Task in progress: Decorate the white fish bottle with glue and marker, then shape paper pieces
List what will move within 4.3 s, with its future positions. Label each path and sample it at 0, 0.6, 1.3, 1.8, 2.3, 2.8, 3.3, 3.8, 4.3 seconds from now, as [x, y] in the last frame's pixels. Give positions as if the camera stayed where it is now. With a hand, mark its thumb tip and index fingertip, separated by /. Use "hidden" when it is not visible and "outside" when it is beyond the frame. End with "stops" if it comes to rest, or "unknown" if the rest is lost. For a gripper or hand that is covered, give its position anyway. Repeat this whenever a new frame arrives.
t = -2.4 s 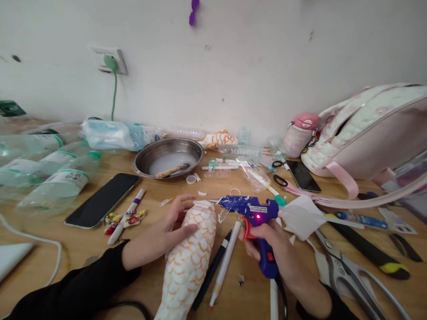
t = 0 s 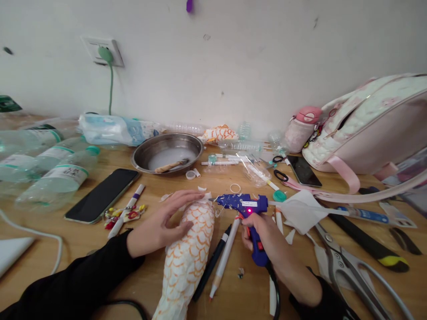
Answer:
blue hot glue gun: [250, 212] [249, 213] [253, 212] [258, 210] [258, 210] [255, 212] [244, 212] [239, 212] [238, 212]
left hand: [191, 219]/[204, 197] [191, 219]/[204, 199] [191, 219]/[201, 197] [188, 207]/[188, 202] [195, 214]/[189, 203] [192, 201]/[193, 203] [197, 195]/[194, 204] stops
right hand: [244, 220]/[248, 238] [242, 220]/[247, 236] [245, 220]/[246, 238] [249, 218]/[245, 229] [250, 218]/[245, 228] [246, 221]/[242, 230] [235, 221]/[238, 232] [231, 223]/[235, 232] [232, 223]/[239, 233]

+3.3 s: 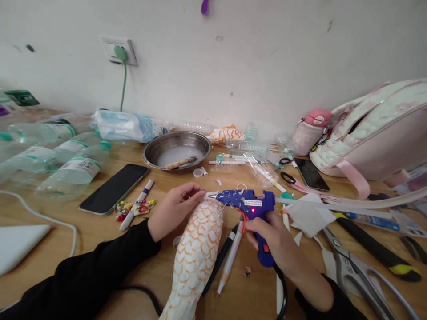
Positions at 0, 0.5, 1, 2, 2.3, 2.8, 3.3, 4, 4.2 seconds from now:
blue hot glue gun: [254, 212] [248, 211] [248, 211] [258, 212] [270, 206] [260, 200] [252, 207] [240, 206] [261, 202]
left hand: [207, 193]/[203, 201] [206, 192]/[205, 200] [206, 192]/[204, 200] [204, 192]/[203, 201] [199, 193]/[203, 187] [196, 212]/[212, 235] [225, 244]/[213, 273] [223, 226]/[215, 257] [194, 195]/[197, 202]
right hand: [245, 220]/[247, 230] [240, 222]/[244, 231] [241, 221]/[248, 232] [251, 220]/[258, 232] [257, 211]/[252, 221] [252, 219]/[255, 197] [244, 225]/[255, 202] [235, 226]/[246, 202] [249, 215]/[250, 208]

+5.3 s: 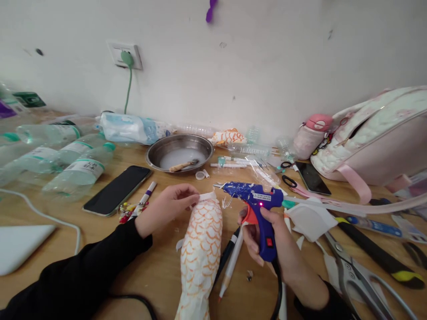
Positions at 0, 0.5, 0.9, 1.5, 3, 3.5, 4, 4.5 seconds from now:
blue hot glue gun: [261, 205] [249, 206] [252, 203] [248, 211] [273, 207] stops
left hand: [203, 198]/[199, 203] [204, 194]/[204, 199] [204, 194]/[204, 199] [205, 193]/[205, 198] [208, 200]/[210, 206] [206, 205]/[215, 204] [210, 210]/[217, 203] [210, 210]/[220, 205]
right hand: [258, 207]/[240, 220] [245, 207]/[228, 218] [248, 205]/[236, 219] [241, 217]/[240, 225] [269, 206]/[254, 220] [270, 205]/[258, 219] [268, 204]/[255, 218] [267, 205]/[258, 223]

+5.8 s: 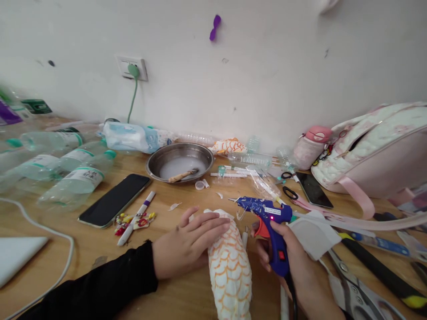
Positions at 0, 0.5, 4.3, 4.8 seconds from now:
white fish-shaped bottle with orange scales: [229, 269] [234, 282] [237, 273] [237, 272]
left hand: [210, 247]/[229, 230] [210, 305]/[227, 272] [201, 268]/[210, 230] [202, 267]/[206, 228]

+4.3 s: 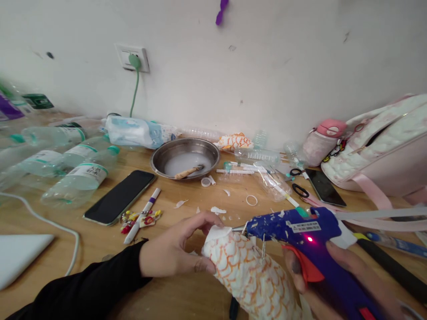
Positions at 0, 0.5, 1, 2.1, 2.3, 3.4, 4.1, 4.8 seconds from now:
white fish-shaped bottle with orange scales: [252, 278] [252, 278] [251, 276] [226, 257] [218, 260] [200, 249] [202, 253] [199, 249]
blue hot glue gun: hidden hidden [304, 240] [297, 235] [291, 244] [307, 243] [311, 238] [321, 238]
left hand: [213, 272]/[221, 231] [215, 271]/[217, 229] [215, 271]/[216, 226] [208, 208]/[223, 203] [209, 213]/[234, 217] [207, 224]/[221, 228] [206, 227]/[223, 231] [200, 222]/[220, 231]

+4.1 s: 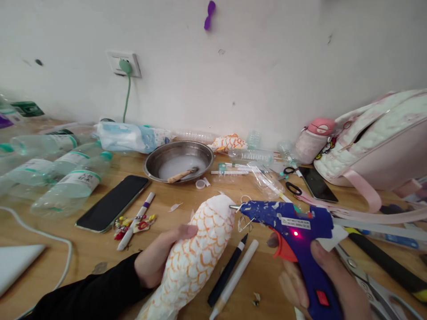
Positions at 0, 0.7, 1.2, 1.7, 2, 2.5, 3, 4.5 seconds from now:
blue hot glue gun: [297, 235] [306, 234] [301, 233] [296, 231] [296, 231] [296, 232] [301, 229] [298, 229]
left hand: [198, 229]/[217, 232] [191, 224]/[213, 232] [198, 228]/[215, 228] [199, 229]/[215, 224] [198, 229]/[214, 229] [197, 225]/[214, 228] [194, 218]/[215, 221] [198, 220]/[221, 223]
right hand: [308, 238]/[281, 247] [314, 239]/[283, 253] [309, 237]/[286, 254] [303, 236]/[288, 260] [301, 235]/[283, 259] [305, 236]/[284, 262] [310, 234]/[288, 250] [310, 233]/[283, 254]

